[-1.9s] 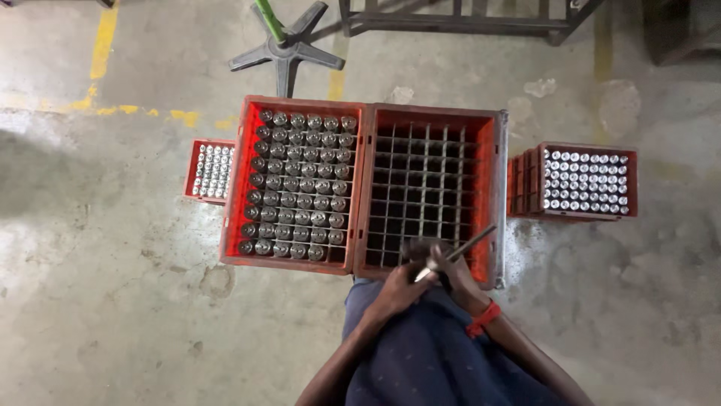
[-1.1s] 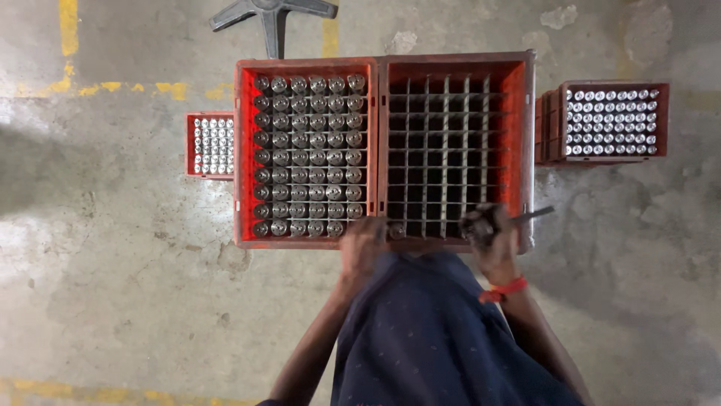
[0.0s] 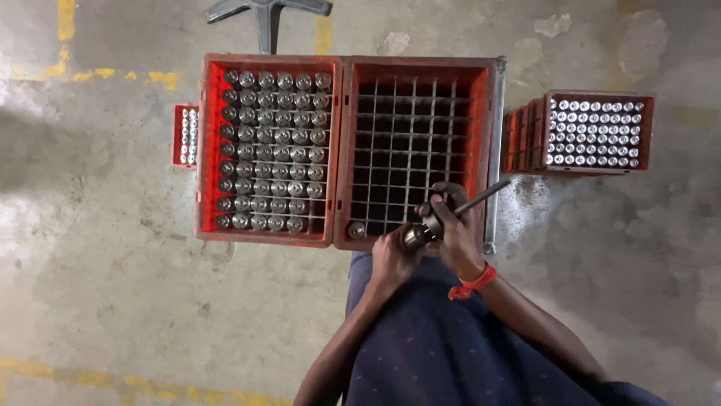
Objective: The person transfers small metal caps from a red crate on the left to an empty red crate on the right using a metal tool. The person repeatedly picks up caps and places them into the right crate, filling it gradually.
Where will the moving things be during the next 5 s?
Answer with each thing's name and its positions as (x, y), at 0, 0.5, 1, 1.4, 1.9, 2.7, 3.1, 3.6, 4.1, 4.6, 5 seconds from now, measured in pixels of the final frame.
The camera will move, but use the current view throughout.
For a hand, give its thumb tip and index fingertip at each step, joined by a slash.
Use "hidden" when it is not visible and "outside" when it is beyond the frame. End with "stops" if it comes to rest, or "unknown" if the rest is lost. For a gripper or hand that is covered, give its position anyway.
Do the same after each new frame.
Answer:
dark metal tool with rod handle: (448, 211) (457, 214) (495, 230) (486, 243) (475, 225) (513, 216) (519, 232) (483, 245) (480, 216) (491, 220) (523, 220)
shiny cylindrical metal cap: (415, 236) (406, 249) (428, 237) stops
shiny cylindrical metal cap: (315, 191) (315, 191) (315, 191) (372, 222) (421, 228) (457, 242) (452, 236) stops
shiny cylindrical metal cap: (317, 173) (317, 173) (317, 173) (317, 173) (317, 173) (317, 173) (317, 173) (350, 189) (443, 236) (465, 244) (461, 240)
left hand: (426, 247)/(420, 234) (415, 259)/(397, 241) (381, 224)/(379, 215) (375, 214)/(368, 199) (422, 231)/(410, 212) (444, 253)/(449, 235) (382, 206)/(378, 200) (365, 199)/(352, 181) (442, 247)/(438, 227) (473, 260)/(457, 244) (446, 249)/(453, 237)
right hand: (438, 202)/(438, 192) (445, 204)/(442, 198) (487, 219)/(488, 213) (475, 233)/(475, 226) (461, 214)/(460, 208) (501, 202)/(502, 196) (526, 213)/(515, 213) (476, 230)/(466, 230) (466, 205)/(465, 198) (477, 207)/(476, 199) (513, 204)/(512, 196)

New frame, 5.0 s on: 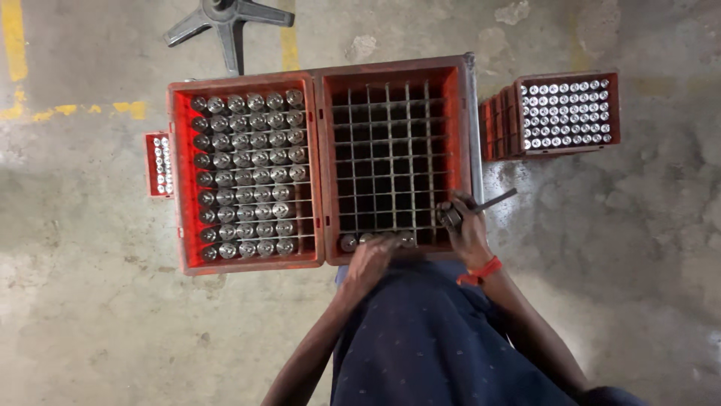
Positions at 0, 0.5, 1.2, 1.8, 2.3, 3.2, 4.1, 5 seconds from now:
dark metal tool with rod handle: (466, 211) (437, 228) (412, 211) (467, 200) (458, 225) (411, 207) (483, 212) (438, 229)
shiny cylindrical metal cap: (297, 173) (296, 172) (385, 236) (416, 235) stops
shiny cylindrical metal cap: (296, 155) (296, 155) (296, 155) (296, 155) (288, 151) (362, 228) (434, 234) hidden
left hand: (394, 250)/(400, 236) (305, 177)/(296, 157) (392, 244)/(386, 226) (410, 252)/(415, 236) (292, 158)/(281, 143) (370, 231)/(363, 214) (420, 252)/(431, 229) (284, 138)/(279, 111)
right hand: (454, 195)/(453, 187) (425, 236)/(420, 212) (397, 200)/(395, 194) (456, 188)/(454, 179) (450, 209)/(454, 201) (397, 198)/(394, 192) (474, 194)/(473, 186) (429, 219)/(428, 209)

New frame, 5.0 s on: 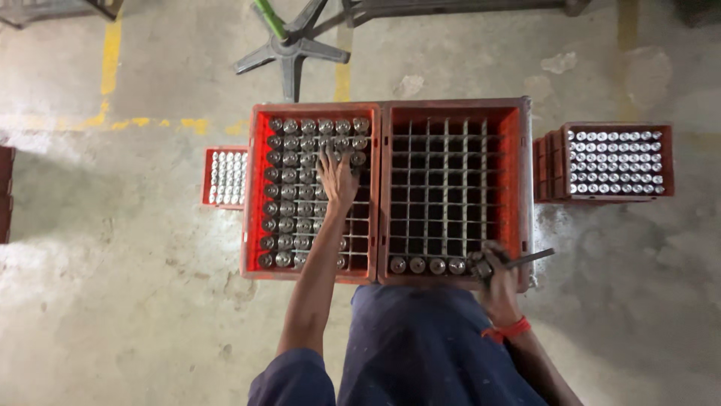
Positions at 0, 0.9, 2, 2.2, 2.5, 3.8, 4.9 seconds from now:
dark metal tool with rod handle: (496, 265) (456, 244) (483, 270) (485, 275) (485, 274) (496, 248) (504, 287)
shiny cylindrical metal cap: (357, 159) (432, 266) (397, 247) stops
shiny cylindrical metal cap: (359, 142) (359, 142) (359, 142) (359, 145) (349, 170) (415, 256) (416, 247)
shiny cylindrical metal cap: (360, 125) (360, 125) (360, 125) (360, 125) (360, 125) (360, 125) (333, 151)
left hand: (352, 164)/(352, 140) (436, 278)/(429, 261) (356, 155)/(347, 137) (364, 149)/(361, 126) (363, 173)/(348, 154) (418, 269)/(412, 242) (348, 161)/(343, 146)
right hand: (487, 254)/(486, 244) (440, 235)/(437, 229) (463, 272)/(467, 255) (464, 278)/(468, 259) (471, 263)/(470, 255) (480, 250)/(479, 235) (484, 280)/(484, 269)

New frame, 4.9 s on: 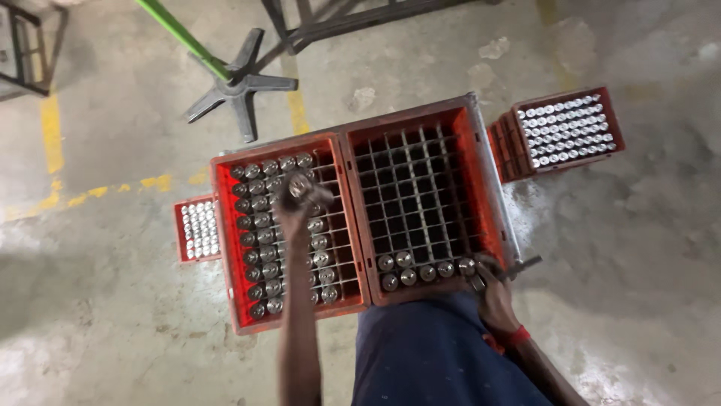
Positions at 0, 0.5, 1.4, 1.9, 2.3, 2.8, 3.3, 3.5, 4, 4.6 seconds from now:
dark metal tool with rod handle: (493, 275) (445, 255) (493, 246) (468, 258) (449, 246) (470, 248) (497, 243) (499, 251) (459, 269) (455, 255)
shiny cylindrical metal cap: (300, 186) (426, 281) (419, 254) stops
shiny cylindrical metal cap: (327, 275) (327, 275) (327, 275) (306, 287) (405, 272) (449, 275) (437, 250) stops
shiny cylindrical metal cap: (329, 293) (329, 293) (329, 293) (329, 293) (329, 293) (329, 293) (329, 293) (329, 293) (315, 304) (438, 277)
left hand: (317, 192)/(308, 179) (436, 295)/(425, 278) (362, 278)/(356, 271) (324, 291)/(308, 278) (411, 270)/(405, 259) (462, 290)/(443, 269) (418, 275)/(418, 265) (344, 283)/(340, 276) (326, 305)/(311, 302) (445, 288)/(432, 272)
right hand: (474, 272)/(471, 262) (426, 252)/(423, 246) (481, 249)/(478, 232) (453, 255)/(451, 248) (432, 241)/(430, 236) (457, 239)/(452, 233) (477, 244)/(477, 229) (497, 232)/(488, 234) (450, 257)/(440, 263) (438, 248)/(435, 242)

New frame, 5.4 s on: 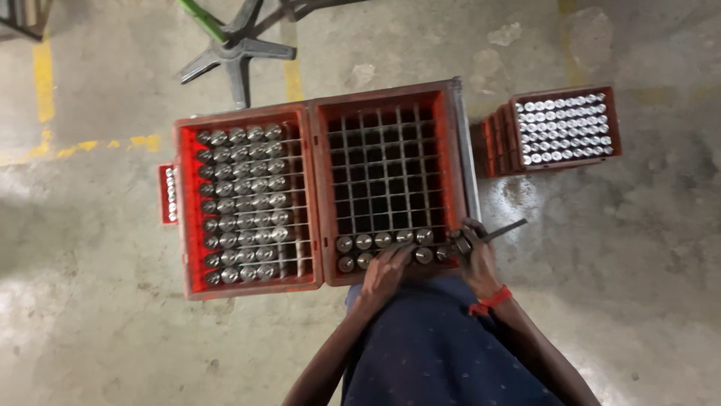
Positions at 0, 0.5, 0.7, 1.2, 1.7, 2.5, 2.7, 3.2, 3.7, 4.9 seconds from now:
dark metal tool with rod handle: (475, 238) (449, 244) (443, 251) (414, 235) (462, 230) (456, 243) (440, 243) (408, 240) (410, 234) (428, 250)
shiny cylindrical metal cap: (279, 233) (280, 233) (258, 240) (384, 263) (423, 258) (432, 245) (434, 242) (440, 234) stops
shiny cylindrical metal cap: (278, 217) (278, 217) (278, 217) (278, 217) (278, 217) (277, 216) (274, 218) (350, 250) (394, 261) (340, 226)
shiny cylindrical metal cap: (277, 200) (277, 200) (277, 200) (277, 200) (277, 200) (277, 200) (277, 200) (277, 200) (277, 200) (268, 212)
left hand: (399, 259)/(410, 242) (295, 234)/(280, 227) (280, 245)/(263, 235) (395, 267)/(385, 251) (427, 271)/(422, 245) (291, 219)/(274, 205) (291, 217)/(280, 206) (370, 251)/(364, 240) (404, 272)/(395, 256) (291, 211)/(272, 198)
right hand: (461, 230)/(462, 218) (434, 248)/(432, 230) (426, 252)/(426, 235) (398, 226)/(397, 219) (448, 217)/(446, 208) (441, 250)/(439, 229) (428, 259)/(424, 232) (397, 232)/(395, 225) (396, 230)/(393, 223) (411, 252)/(411, 237)

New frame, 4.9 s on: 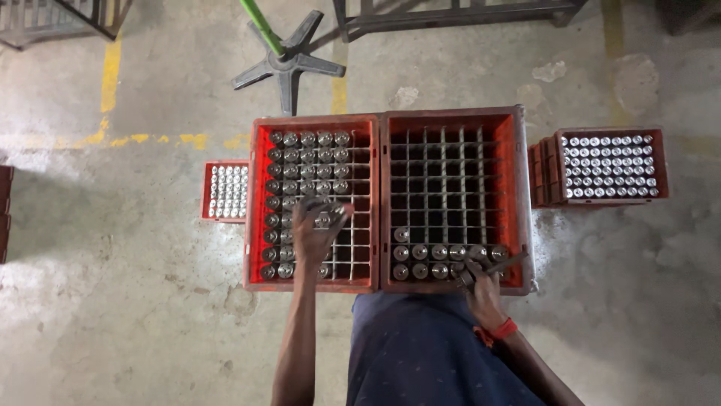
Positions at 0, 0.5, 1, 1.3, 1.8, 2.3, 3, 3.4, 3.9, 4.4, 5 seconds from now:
dark metal tool with rod handle: (479, 270) (462, 249) (472, 249) (492, 249) (480, 265) (470, 262) (464, 250) (498, 251) (493, 268) (468, 258) (465, 248)
shiny cylindrical metal cap: (332, 214) (423, 270) (439, 274) (415, 238) stops
shiny cylindrical metal cap: (340, 186) (340, 186) (340, 186) (340, 186) (339, 187) (365, 222) (446, 276) (432, 238) stops
shiny cylindrical metal cap: (340, 170) (340, 170) (340, 170) (340, 170) (340, 170) (340, 170) (340, 170) (340, 170) (339, 173) (380, 225) (446, 272)
left hand: (351, 216)/(334, 201) (430, 275)/(422, 258) (448, 288)/(437, 267) (412, 264)/(423, 238) (344, 187)/(334, 172) (388, 225)/(380, 219) (457, 293)/(448, 267) (419, 259)/(436, 235) (350, 173)/(336, 156) (400, 222)/(394, 228) (448, 288)/(444, 266)
right hand: (461, 270)/(463, 255) (447, 239)/(445, 235) (463, 237)/(458, 229) (481, 261)/(479, 235) (465, 273)/(463, 249) (453, 269)/(458, 249) (452, 243)/(448, 237) (487, 240)/(485, 233) (473, 276)/(473, 251) (454, 250)/(451, 245) (449, 239)/(448, 234)

